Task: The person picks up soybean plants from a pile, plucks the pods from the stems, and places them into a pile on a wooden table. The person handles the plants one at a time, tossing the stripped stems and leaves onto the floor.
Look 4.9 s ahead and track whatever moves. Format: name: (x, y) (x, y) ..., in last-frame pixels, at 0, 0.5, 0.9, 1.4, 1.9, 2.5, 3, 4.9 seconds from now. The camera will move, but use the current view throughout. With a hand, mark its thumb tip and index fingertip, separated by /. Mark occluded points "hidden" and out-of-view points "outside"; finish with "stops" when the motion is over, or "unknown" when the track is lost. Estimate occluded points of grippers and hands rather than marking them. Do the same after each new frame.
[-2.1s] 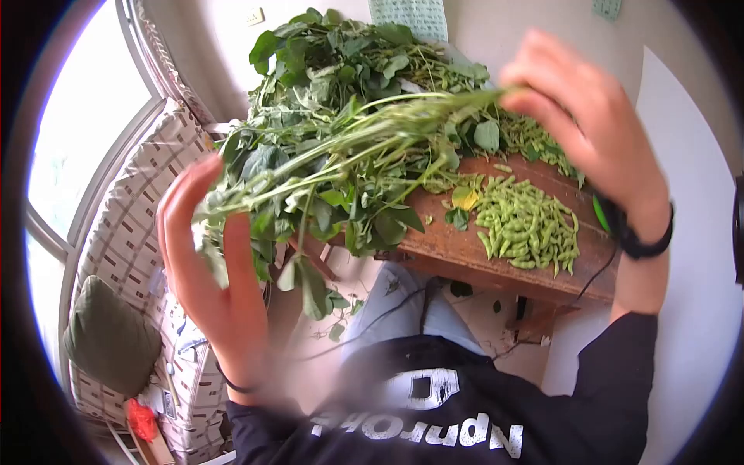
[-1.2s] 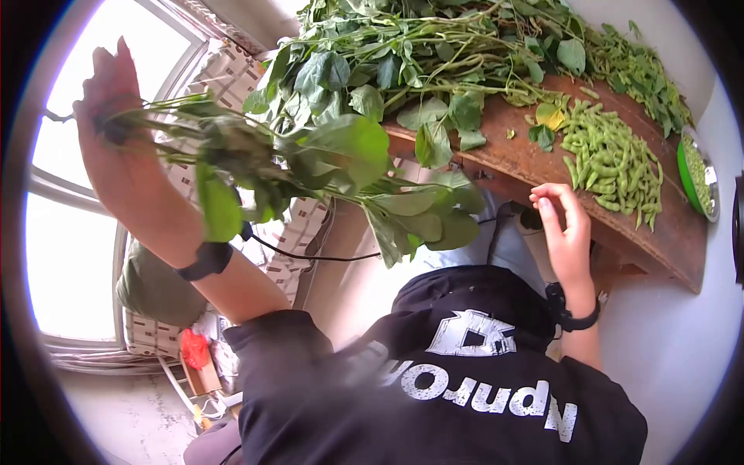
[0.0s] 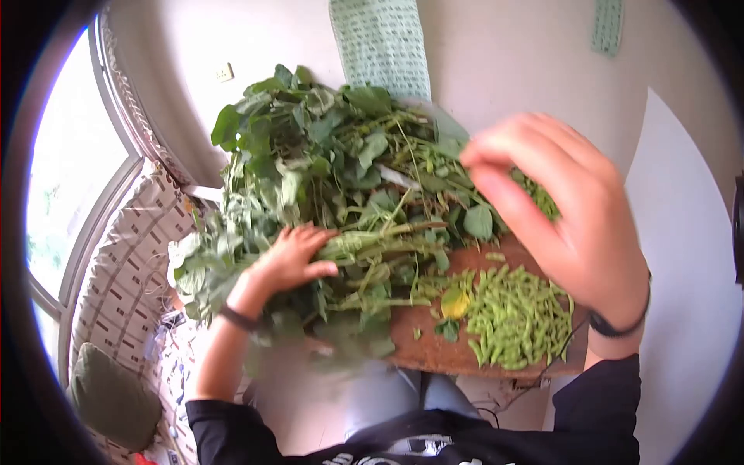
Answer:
leafy soybean plant: hidden hidden hidden (332, 111) (316, 85) outside (293, 77) hidden
right hand: (494, 175)/(495, 162) (284, 180)/(288, 150) (363, 84)/(372, 73) (392, 123)/(404, 112) (384, 53)/(390, 51) outside (377, 55)/(391, 68) unknown

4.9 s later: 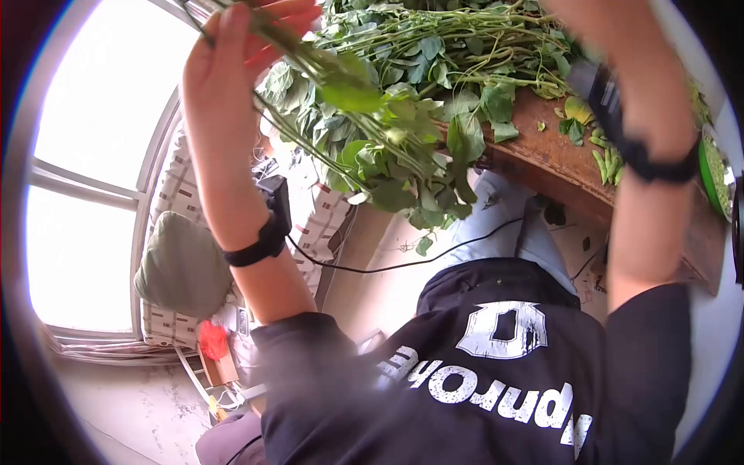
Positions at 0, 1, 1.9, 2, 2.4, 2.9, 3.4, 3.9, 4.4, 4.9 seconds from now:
leafy soybean plant: hidden (300, 161) (299, 132) (286, 145) (229, 93) (429, 34) hidden hidden hidden hidden

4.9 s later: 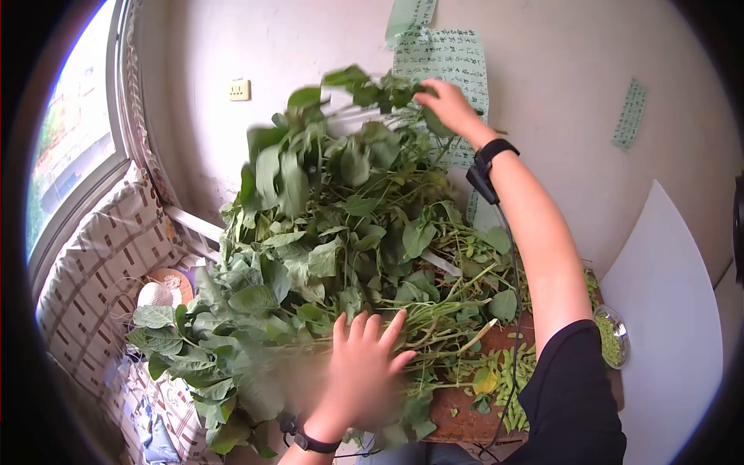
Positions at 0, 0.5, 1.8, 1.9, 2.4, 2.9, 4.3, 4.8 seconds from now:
leafy soybean plant: (337, 134) (324, 133) (375, 68) (389, 38) outside outside outside outside
right hand: (413, 97)/(419, 86) (405, 123)/(405, 115) (577, 101)/(574, 96) (621, 99)/(620, 84) unknown

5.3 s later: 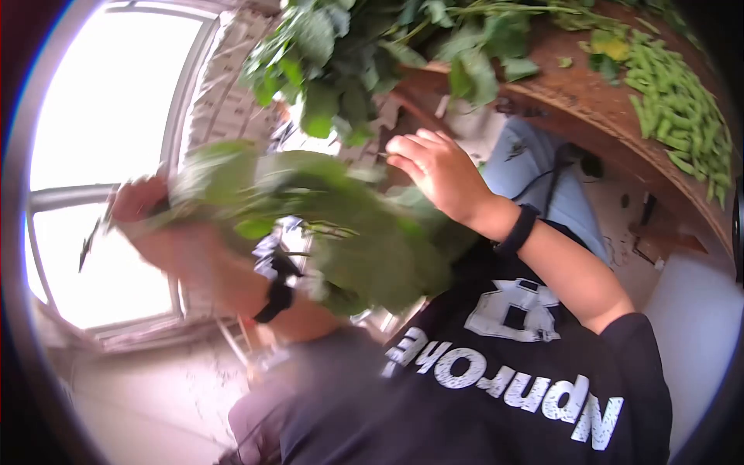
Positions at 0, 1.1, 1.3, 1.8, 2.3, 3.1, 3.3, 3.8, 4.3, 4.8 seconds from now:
leafy soybean plant: (296, 221) (289, 156) (292, 156) (298, 162) (149, 48) outside outside stops
left hand: (144, 187)/(147, 185) (102, 94)/(115, 73) (122, 99)/(135, 78) (119, 115)/(125, 84) unknown
right hand: (396, 171)/(395, 161) (408, 132)/(417, 104) (427, 115)/(436, 89) (430, 123)/(435, 98) (521, 175)/(511, 159) unknown

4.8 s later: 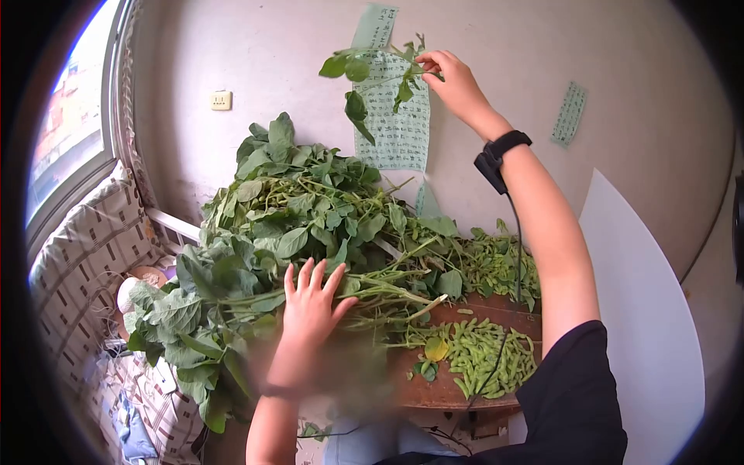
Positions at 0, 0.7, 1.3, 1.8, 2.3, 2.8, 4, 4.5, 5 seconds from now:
small soybean branch: (378, 70) (282, 266) (400, 156) (340, 277) hidden hidden hidden hidden hidden
small leafy soybean sprig: hidden hidden hidden hidden hidden hidden (373, 222) (372, 209) (429, 153)
left hand: (352, 297)/(338, 264) (352, 320)/(334, 273) (322, 354)/(336, 364) (456, 364)/(460, 361) (382, 300)/(381, 267) (377, 327)/(366, 290) (378, 326)/(367, 291) unknown
right hand: (427, 74)/(422, 63) (422, 252)/(417, 249) (512, 158)/(517, 154) (390, 278)/(378, 258) (499, 208)/(489, 199) (376, 214)/(364, 192) (388, 214)/(381, 206) (396, 188)/(397, 183) (427, 161)/(418, 157)

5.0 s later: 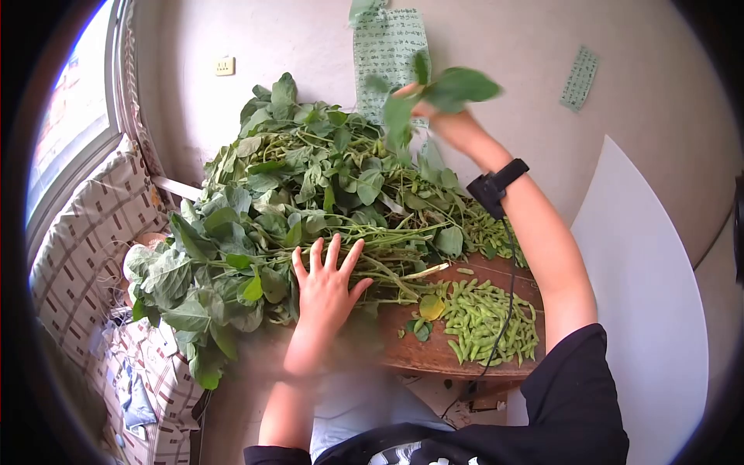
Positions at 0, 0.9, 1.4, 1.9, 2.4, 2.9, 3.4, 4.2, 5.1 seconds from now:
soybean plant with pods: hidden (359, 165) (373, 94) (372, 37) (437, 32) (528, 98) (534, 143) (582, 319) (496, 396)
thin soybean stem with leaves: hidden hidden hidden hidden (216, 189) (227, 123) (292, 17) hidden hidden
left hand: (369, 279)/(359, 240) (365, 278)/(358, 240) (366, 277)/(357, 240) (361, 274)/(355, 235) (245, 199)/(224, 127) (211, 178)/(212, 173) (285, 58)/(273, 34) (562, 361)/(542, 326) (517, 344)/(524, 336)
right hand: (421, 106)/(413, 103) (394, 129)/(392, 132) (429, 41)/(427, 49) outside outside (643, 80)/(633, 74) (619, 125)/(611, 123) (684, 184)/(675, 182) (551, 369)/(554, 352)

